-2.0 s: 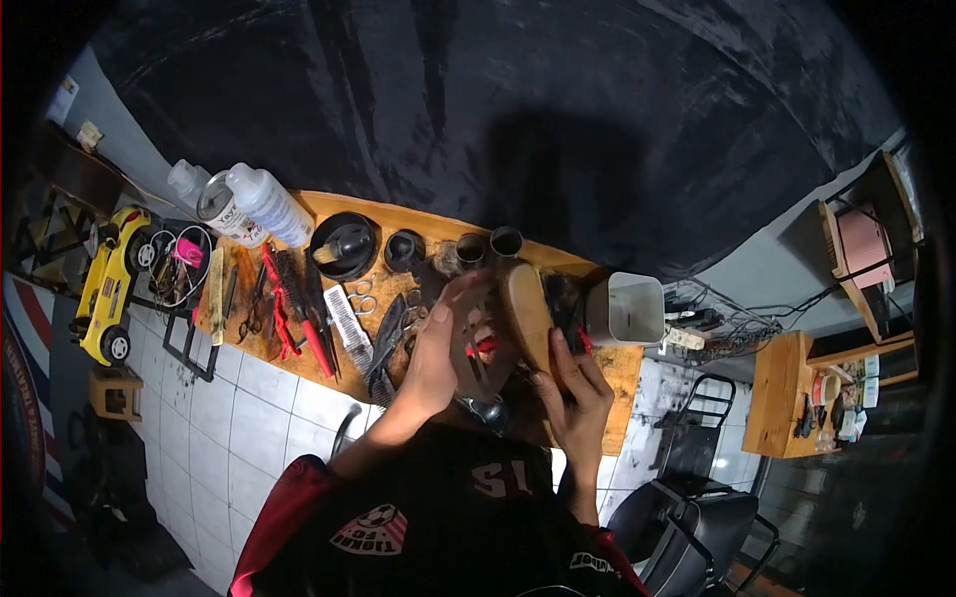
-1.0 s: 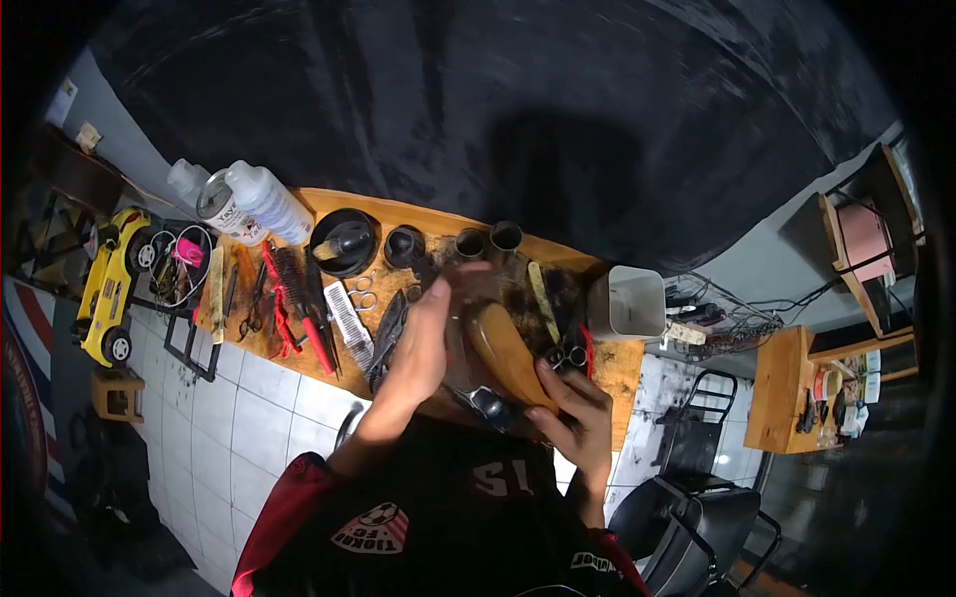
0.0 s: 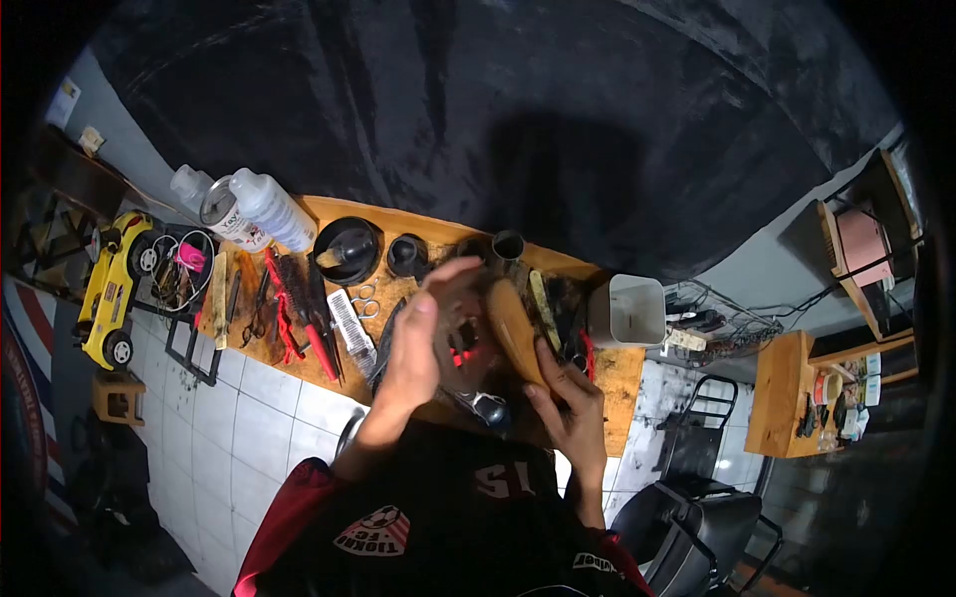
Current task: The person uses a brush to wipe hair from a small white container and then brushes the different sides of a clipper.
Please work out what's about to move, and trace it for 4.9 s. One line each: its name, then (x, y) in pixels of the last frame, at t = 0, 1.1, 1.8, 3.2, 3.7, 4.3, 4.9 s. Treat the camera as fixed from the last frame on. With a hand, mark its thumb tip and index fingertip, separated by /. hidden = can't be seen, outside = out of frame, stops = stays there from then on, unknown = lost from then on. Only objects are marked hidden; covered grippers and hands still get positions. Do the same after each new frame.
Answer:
wooden brush with brown bristles: (515, 334) (491, 372) (515, 350) (583, 334) (599, 333) (544, 338) (480, 384)
translucent plastic container with dividers: (465, 328) (458, 308) (479, 311) (498, 350) (488, 372) (478, 341) (451, 349)
left hand: (421, 289)/(472, 264) (405, 273)/(456, 246) (428, 265)/(493, 252) (489, 377)/(493, 328) (484, 404)/(491, 342) (431, 318)/(474, 291) (422, 346)/(434, 299)
right hand: (526, 396)/(537, 349) (521, 424)/(518, 379) (526, 405)/(545, 353) (574, 382)/(594, 337) (589, 382)/(598, 331) (531, 393)/(566, 351) (495, 431)/(506, 386)

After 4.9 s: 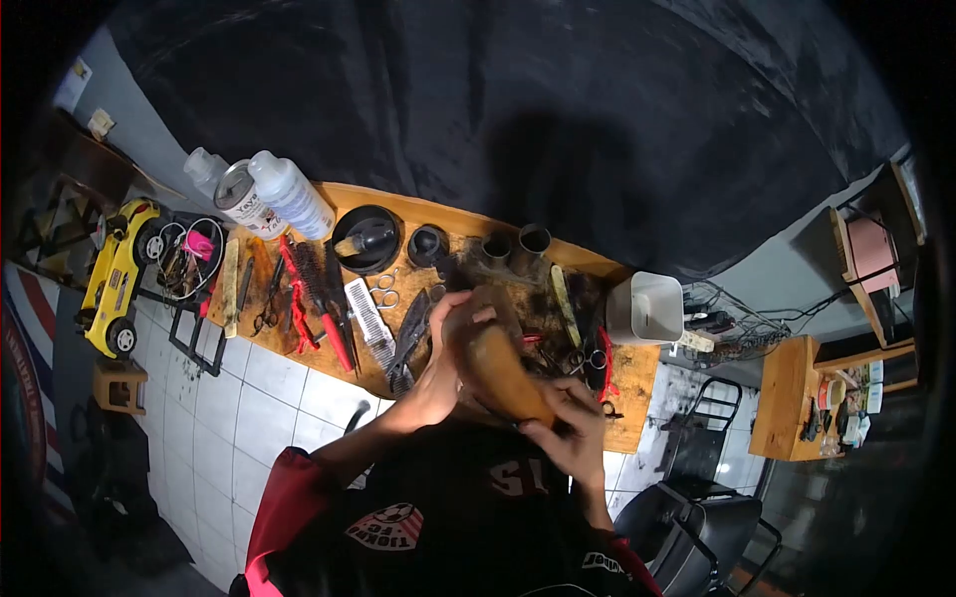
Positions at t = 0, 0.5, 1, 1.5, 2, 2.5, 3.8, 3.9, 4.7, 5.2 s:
wooden brush with brown bristles: (506, 376) (510, 348) (516, 367) (513, 363) (537, 370) (528, 381) (540, 352) (537, 363) (540, 351) (553, 332)
translucent plastic container with dividers: (478, 340) (460, 347) (452, 312) (454, 302) (489, 322) (471, 308) (475, 309) (468, 303) (477, 326) (501, 328)
left hand: (451, 337)/(461, 289) (412, 348)/(450, 288) (405, 338)/(426, 262) (440, 350)/(426, 267) (508, 381)/(480, 305) (456, 356)/(456, 277) (432, 316)/(462, 254) (419, 307)/(452, 249) (440, 312)/(478, 267) (462, 312)/(501, 278)
right hand: (520, 424)/(533, 379) (521, 399)/(542, 355) (532, 411)/(543, 374) (539, 408)/(542, 377) (559, 409)/(543, 380) (552, 421)/(554, 384) (549, 403)/(567, 362) (551, 411)/(565, 370) (541, 405)/(562, 364) (552, 384)/(578, 346)

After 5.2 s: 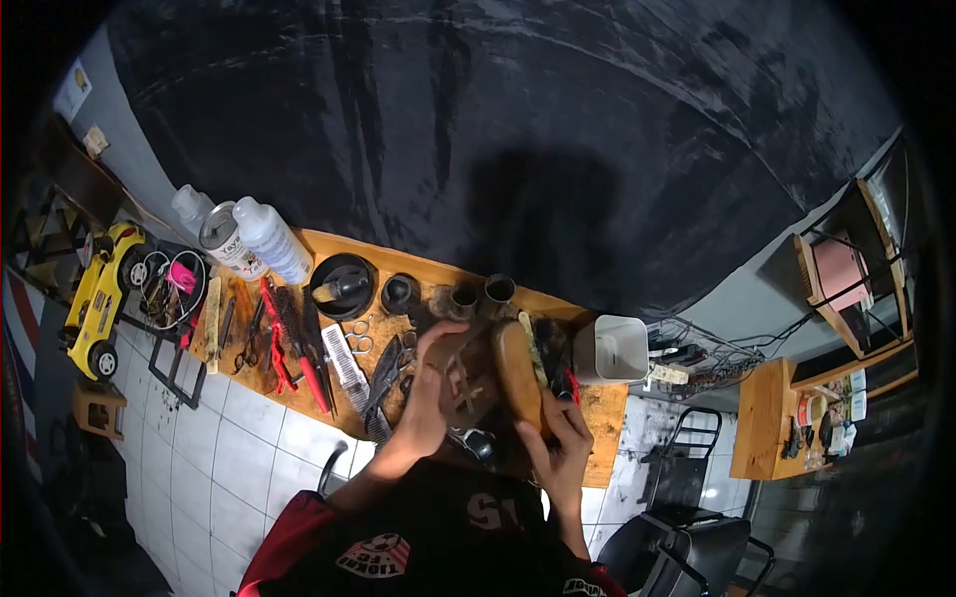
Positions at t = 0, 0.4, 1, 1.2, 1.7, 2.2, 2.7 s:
wooden brush with brown bristles: (517, 376) (525, 371) (553, 366) (525, 378) (521, 397) (497, 392) (501, 385)
translucent plastic container with dividers: (465, 375) (474, 380) (463, 379) (460, 391) (429, 348) (460, 375) (464, 374)
left hand: (428, 361)/(465, 327) (436, 362)/(475, 330) (428, 422)/(474, 332) (422, 388)/(470, 332) (364, 318)/(440, 292) (456, 356)/(469, 326) (457, 372)/(472, 337)
right hand: (517, 425)/(541, 389) (524, 420)/(548, 384) (550, 412)/(565, 382) (532, 429)/(536, 399) (528, 441)/(536, 408) (498, 448)/(518, 400) (501, 440)/(527, 391)

